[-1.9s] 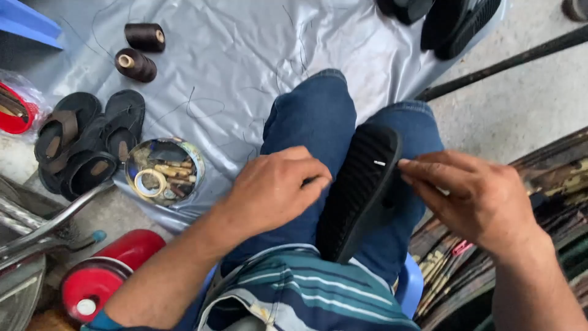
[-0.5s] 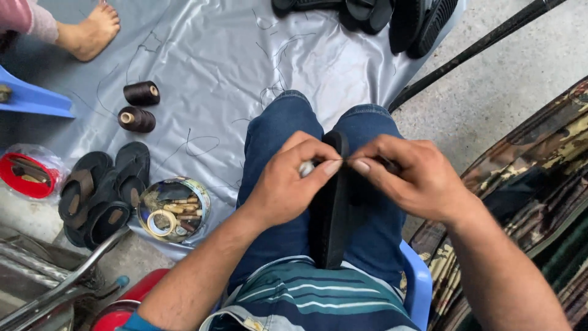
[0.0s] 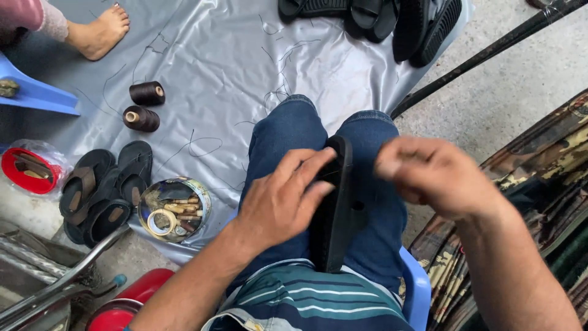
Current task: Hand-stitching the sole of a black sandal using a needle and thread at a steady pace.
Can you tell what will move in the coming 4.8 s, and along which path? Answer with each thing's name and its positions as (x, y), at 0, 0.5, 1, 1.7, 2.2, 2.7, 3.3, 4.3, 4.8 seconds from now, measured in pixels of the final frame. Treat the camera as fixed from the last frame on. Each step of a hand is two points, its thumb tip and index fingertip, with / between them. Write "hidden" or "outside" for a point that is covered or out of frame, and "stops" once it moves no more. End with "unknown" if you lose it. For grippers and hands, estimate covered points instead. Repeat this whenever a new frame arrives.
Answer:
black sandal: (333, 206) (333, 206) (333, 206) (336, 201) (329, 193) (329, 196) (330, 198) (335, 201) (335, 201)
stitching awl needle: (399, 135) (426, 98) hidden hidden (345, 164) (349, 161) hidden hidden hidden
small white thread bobbin: (306, 182) (300, 195) (167, 144) hidden hidden hidden (304, 174) (300, 179) (298, 182)
left hand: (328, 187)/(329, 150) (335, 205)/(333, 165) (219, 143)/(217, 143) (342, 192)/(340, 175) (340, 191)/(337, 176) (314, 196)/(321, 192) (339, 177)/(342, 132) (314, 182)/(322, 167) (335, 187)/(330, 151)
right hand: (387, 167)/(382, 172) (404, 106)/(404, 117) (453, 148)/(434, 121) (385, 177)/(355, 157) (361, 167)/(354, 160) (369, 171)/(354, 161) (425, 163)/(385, 141) (371, 169)/(364, 175) (405, 119)/(403, 129)

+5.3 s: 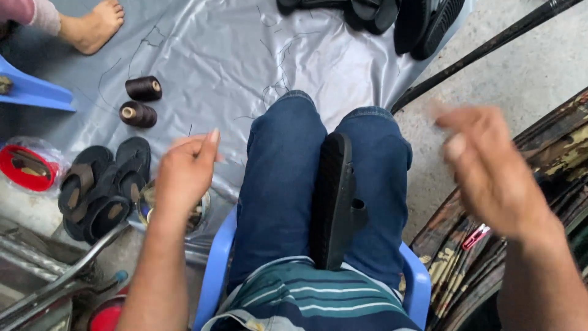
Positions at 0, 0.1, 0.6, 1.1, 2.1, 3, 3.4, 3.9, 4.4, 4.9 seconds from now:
black sandal: (334, 202) (334, 202) (335, 204) (333, 203) (335, 203) (335, 203) (335, 203) (335, 203) (335, 203) (351, 212)
stitching awl needle: hidden (377, 163) (365, 170) (356, 168) (358, 168) (398, 175) (362, 173) hidden hidden hidden
small white thread bobbin: (192, 145) (173, 138) (314, 174) (316, 166) (299, 172) (325, 168) (304, 175) (298, 184) (284, 186) (320, 131)
left hand: (214, 134)/(223, 161) (219, 140)/(226, 133) (338, 191)/(346, 148) (343, 190)/(350, 147) (326, 169)/(320, 153) (357, 163)/(358, 160) (332, 173)/(335, 147) (321, 207)/(324, 154) (289, 181)/(304, 155) (371, 191)/(381, 150)
right hand: (452, 146)/(433, 122) (400, 193)/(377, 158) (393, 187)/(360, 166) (375, 181)/(356, 169) (367, 183)/(358, 164) (385, 173)/(392, 175) (367, 183)/(370, 177) (401, 189)/(389, 192) (415, 187)/(408, 184) (464, 228)/(467, 237)

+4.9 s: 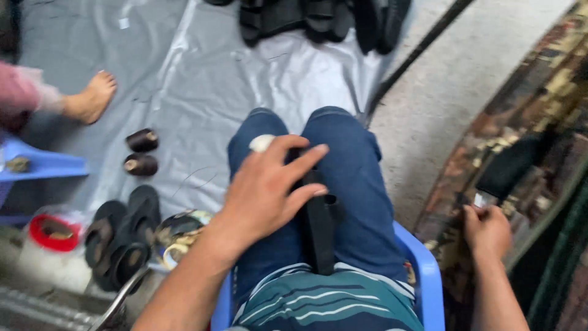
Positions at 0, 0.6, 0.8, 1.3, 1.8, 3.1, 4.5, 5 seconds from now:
black sandal: (318, 211) (314, 212) (314, 212) (314, 212) (314, 212) (302, 215) (308, 178) (304, 175)
red thread snips: (481, 203) (342, 177) (328, 174) (326, 170) (350, 169) (473, 236) stops
small white thread bobbin: (262, 143) (270, 171) (269, 174) (270, 176) (244, 169) hidden hidden hidden
left hand: (323, 188)/(322, 148) (292, 159)/(292, 164) (291, 165)/(293, 169) (291, 170)/(293, 173) (289, 191)/(285, 159) (288, 150)/(278, 167) (325, 235)/(298, 196) (316, 231)/(291, 196)
right hand: (468, 207)/(475, 216) (345, 183)/(330, 165) (319, 184)/(317, 160) (316, 179)/(316, 161) (341, 180)/(337, 160) (482, 223)/(490, 225) (361, 217)/(373, 186) (347, 209)/(327, 184)

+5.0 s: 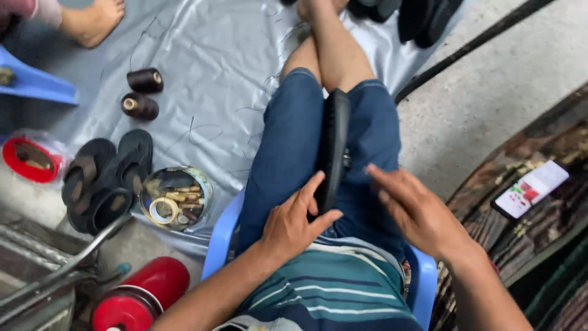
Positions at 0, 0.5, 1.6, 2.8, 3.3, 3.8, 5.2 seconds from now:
black sandal: (334, 152) (335, 146) (332, 146) (329, 152) (329, 152) (330, 153) (322, 153)
stitching awl needle: hidden (345, 197) (343, 190) (336, 198) (332, 196) hidden hidden
left hand: (335, 214)/(318, 171) (333, 213)/(330, 196) (339, 205)/(339, 190) (338, 223)/(338, 216) (316, 200)/(311, 186) (312, 202)/(332, 176) (6, 209)/outside
right hand: (382, 198)/(367, 167) (366, 211)/(345, 196) (350, 197)/(347, 189) (342, 195)/(347, 196) (345, 213)/(331, 199) (475, 202)/(469, 172) (409, 129)/(411, 127)

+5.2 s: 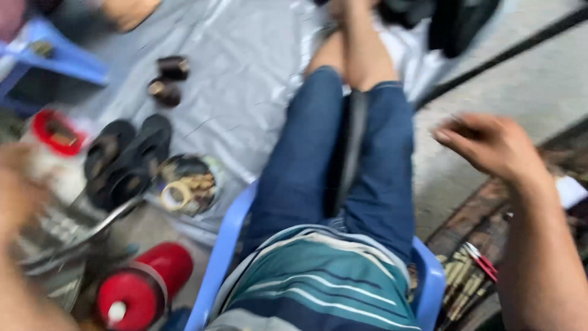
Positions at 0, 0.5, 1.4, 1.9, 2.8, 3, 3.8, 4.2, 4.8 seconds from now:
black sandal: (347, 153) (361, 146) (356, 146) (357, 148) (354, 144) (353, 142) (351, 141) (353, 144) (358, 141)
stitching awl needle: hidden (418, 36) (382, 136) (360, 196) hidden hidden hidden hidden (383, 204)
small white thread bobbin: hidden (328, 176) (328, 200) hidden hidden hidden (322, 203) stops
left hand: (57, 169)/(31, 149) (365, 194)/(352, 150) (347, 215)/(338, 193) (346, 212)/(342, 198) (345, 208)/(342, 194) (346, 208)/(343, 193) (345, 211)/(355, 210) (326, 207)/(357, 180) (363, 220)/(371, 194)
right hand: (438, 137)/(439, 136) (405, 48)/(413, 49) (425, 178)/(422, 145) (383, 215)/(360, 193) (380, 215)/(356, 192) (381, 209)/(360, 191) (376, 207)/(366, 197) (362, 211)/(354, 193) (410, 228)/(382, 199)

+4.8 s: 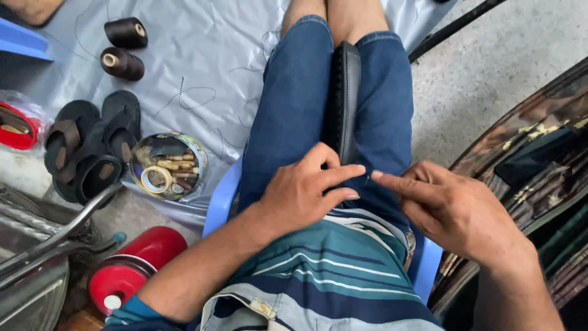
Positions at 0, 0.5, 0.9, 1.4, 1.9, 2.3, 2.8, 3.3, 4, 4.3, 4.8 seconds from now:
stitching awl needle: (375, 177) (377, 186) (378, 193) (373, 182) (369, 173) (384, 161) (382, 181) (351, 167) (348, 165) (347, 164) (360, 164)
small white thread bobbin: (312, 185) (314, 186) (312, 181) (304, 178) (306, 193) (309, 209) (312, 196) (314, 186) hidden hidden hidden
left hand: (354, 196)/(360, 167) (331, 177)/(336, 180) (334, 174)/(336, 173) (324, 195)/(328, 194) (319, 189)/(331, 163) (333, 226)/(345, 187) (289, 172)/(293, 175) (340, 184)/(334, 169) (338, 180)/(334, 169) (336, 178)/(338, 166) (292, 178)/(297, 177)
right hand: (405, 201)/(373, 171) (349, 194)/(336, 183) (352, 194)/(346, 189) (505, 177)/(470, 210) (362, 179)/(360, 172) (359, 165)/(354, 160) (368, 202)/(366, 166) (378, 178)/(350, 162) (368, 184)/(349, 161) (359, 172)/(346, 164) (374, 177)/(363, 168)

